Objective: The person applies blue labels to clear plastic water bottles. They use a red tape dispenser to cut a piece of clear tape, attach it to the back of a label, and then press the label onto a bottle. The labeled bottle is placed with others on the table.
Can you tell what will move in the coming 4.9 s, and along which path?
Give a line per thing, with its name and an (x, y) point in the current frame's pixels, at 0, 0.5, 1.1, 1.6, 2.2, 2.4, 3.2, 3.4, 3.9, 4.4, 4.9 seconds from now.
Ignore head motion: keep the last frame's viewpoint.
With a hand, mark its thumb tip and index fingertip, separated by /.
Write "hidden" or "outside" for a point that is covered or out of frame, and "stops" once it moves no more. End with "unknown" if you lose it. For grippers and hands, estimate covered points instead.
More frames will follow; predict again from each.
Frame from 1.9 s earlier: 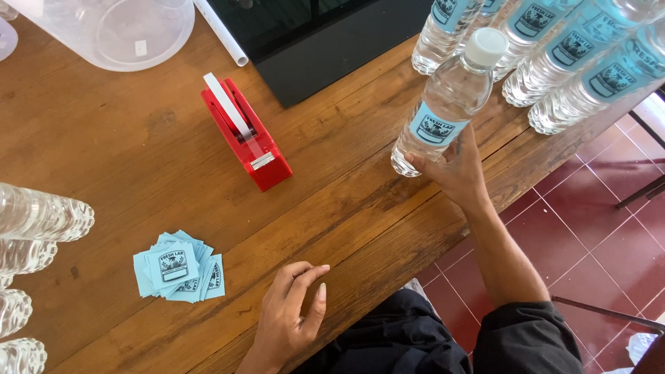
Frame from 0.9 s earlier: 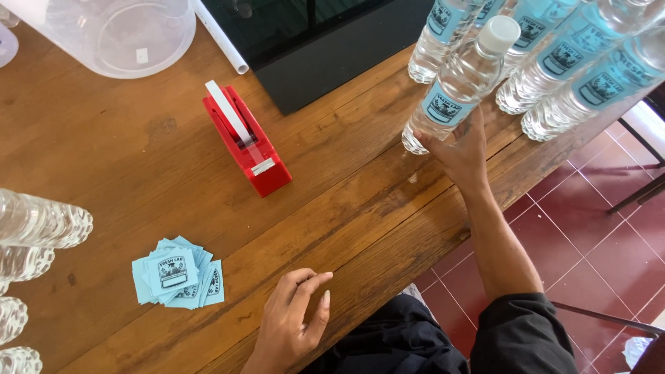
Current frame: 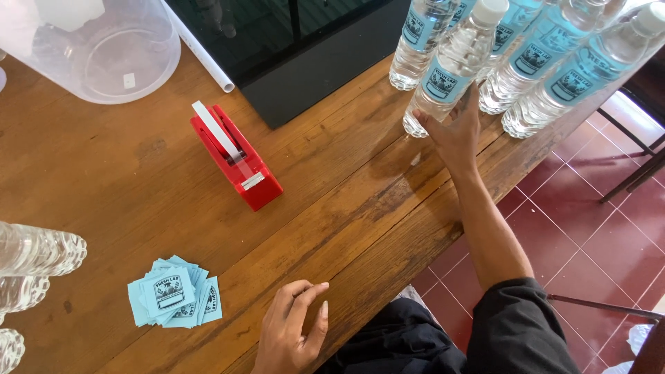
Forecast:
clear water bottle with blue label: (451, 71) (458, 62) (455, 53) (455, 50) (457, 49) (456, 49) (214, 236) stops
left hand: (324, 307)/(325, 286) (325, 309)/(325, 287) (326, 310)/(326, 287) (326, 310)/(326, 287) (327, 309)/(328, 288) (327, 309)/(329, 288) (327, 305)/(327, 286) (326, 304)/(328, 284) (339, 300)/(341, 291) (354, 289)/(346, 293) (349, 296)/(341, 303)
right hand: (413, 111)/(461, 73) (421, 98)/(477, 65) (427, 84)/(492, 63) (431, 81)/(494, 59) (431, 75)/(493, 57) (431, 76)/(493, 56) (427, 104)/(463, 92) (420, 119)/(466, 99) (383, 183)/(389, 154) (350, 228)/(338, 208) (293, 195)/(293, 186)

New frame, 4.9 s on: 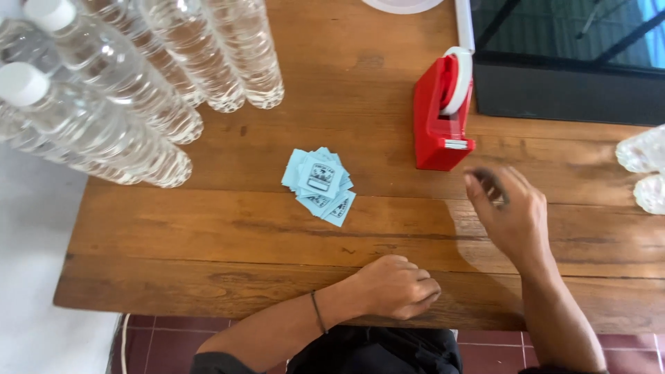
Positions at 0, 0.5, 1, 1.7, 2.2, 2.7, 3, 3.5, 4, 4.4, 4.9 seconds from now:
strip of clear tape: hidden (443, 133) (442, 130) (446, 127) (444, 130) (450, 129) (451, 126) (449, 131) (451, 144) (451, 158) (451, 176)
left hand: (437, 295)/(420, 294) (427, 296)/(414, 293) stops
right hand: (468, 181)/(468, 174) (454, 133)/(450, 143) (447, 132)/(445, 142) (457, 120)/(451, 125) (456, 124)/(456, 124) (454, 132)/(463, 115) (458, 129)/(466, 113) (456, 140)/(465, 128) (455, 164)/(467, 147) (459, 183)/(470, 166) (456, 201)/(469, 185)

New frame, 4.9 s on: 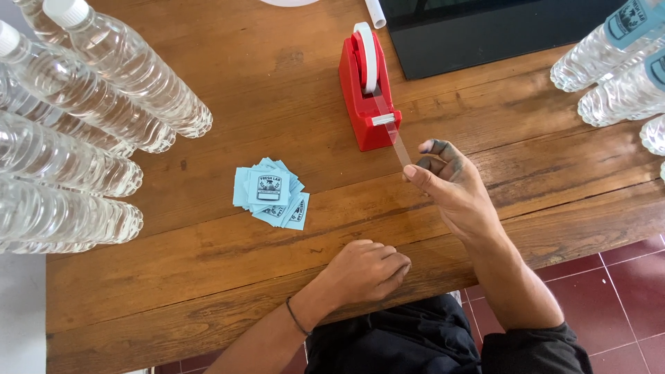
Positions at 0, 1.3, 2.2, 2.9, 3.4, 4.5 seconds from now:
strip of clear tape: (399, 146) (395, 158) (394, 166) (391, 158) stops
left hand: (407, 266)/(401, 265) (407, 272)/(402, 267) (384, 201)/(383, 191) (395, 185)/(395, 187) (396, 188)/(395, 191) (414, 229)/(405, 233)
right hand: (409, 169)/(420, 150) (403, 187)/(415, 168) (395, 190)/(390, 187) (415, 173)/(407, 167) (387, 166)/(386, 173) (388, 164)/(394, 174)

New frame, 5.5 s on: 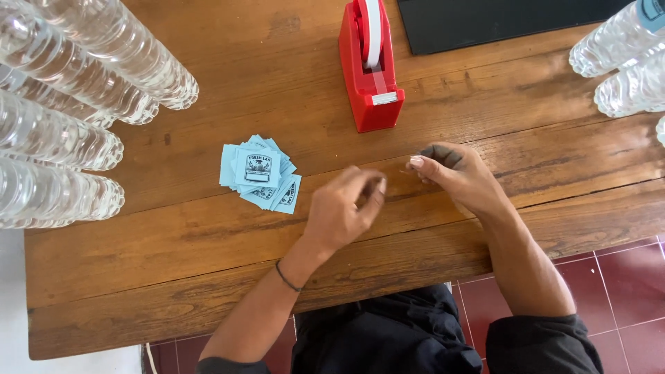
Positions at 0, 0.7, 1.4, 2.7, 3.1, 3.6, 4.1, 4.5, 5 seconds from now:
strip of clear tape: (414, 165) (406, 183) (387, 180) (387, 180) (385, 183) (385, 179) (387, 174) stops
left hand: (386, 190)/(384, 180) (391, 191)/(387, 170) (377, 176)/(378, 169) (380, 185)/(383, 178) (344, 160)/(355, 151) (340, 158)/(349, 156) (274, 151)/(283, 148) (257, 162)/(242, 141) (254, 163)/(238, 154)
right hand: (411, 159)/(414, 169) (395, 175)/(404, 199) (394, 194)/(407, 201) (388, 189)/(392, 182) (392, 185)/(397, 182) (392, 184)/(393, 180) (389, 176)/(391, 172) (393, 177)/(395, 174) (394, 174)/(395, 173)

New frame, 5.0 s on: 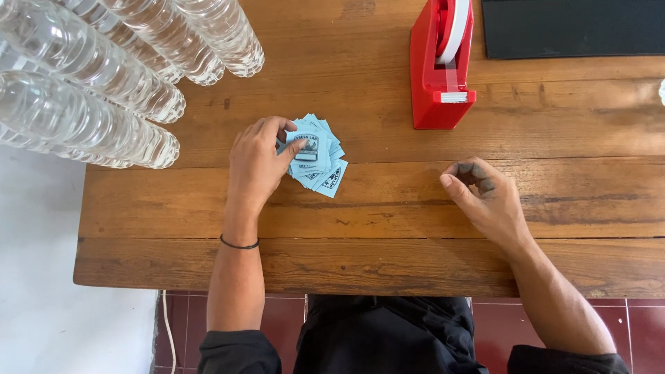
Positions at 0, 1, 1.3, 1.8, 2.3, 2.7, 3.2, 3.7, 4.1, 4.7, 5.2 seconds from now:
strip of clear tape: (441, 175) (438, 176) (442, 180) (440, 157) (451, 169) (464, 217) (409, 202) (406, 203) stops
blue paper label: (306, 148) (333, 146) (389, 186) (418, 201) (416, 188) (411, 184) (413, 188) stops
left hand: (305, 142)/(292, 131) (318, 132)/(321, 124) (381, 178)/(382, 151) (408, 202)/(406, 165) (397, 187)/(403, 184) (396, 183)/(399, 177) (407, 193)/(411, 185) (407, 202)/(414, 190) (408, 204)/(415, 192) (408, 205)/(414, 196) (411, 213)/(414, 192)
right hand: (444, 179)/(445, 178) (444, 178)/(445, 177) (434, 197)/(445, 171) (419, 203)/(447, 158) (449, 187)/(467, 163) (456, 230)/(457, 207) (413, 206)/(413, 200) (412, 206)/(416, 202) (412, 203)/(419, 202) (411, 199)/(420, 198) (410, 197)/(421, 197)

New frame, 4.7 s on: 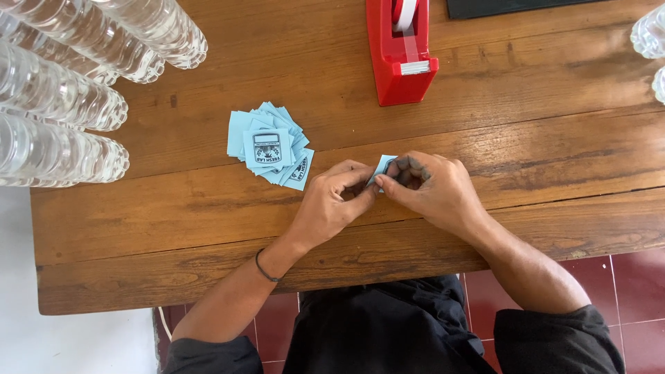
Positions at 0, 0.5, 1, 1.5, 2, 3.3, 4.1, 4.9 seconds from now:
strip of clear tape: (377, 183) (376, 181) (375, 179) (374, 177) (373, 158) (382, 173) (387, 169) (391, 175)
blue paper label: (382, 169) (383, 169) (381, 167) (380, 163) (367, 154) (356, 157) (360, 162) (382, 172)
left hand: (379, 189)/(384, 178) (383, 196)/(384, 174) (380, 184)/(384, 166) (372, 175)/(373, 166) (356, 163)/(356, 156) (337, 156)/(341, 157) (338, 157)/(343, 157) (363, 170)/(366, 167)
right hand: (382, 182)/(392, 179) (381, 180)/(393, 178) (381, 178)/(388, 174) (379, 183)/(378, 175) (382, 195)/(380, 159) (392, 176)/(389, 178) (395, 173)/(391, 175) (383, 180)/(386, 161)

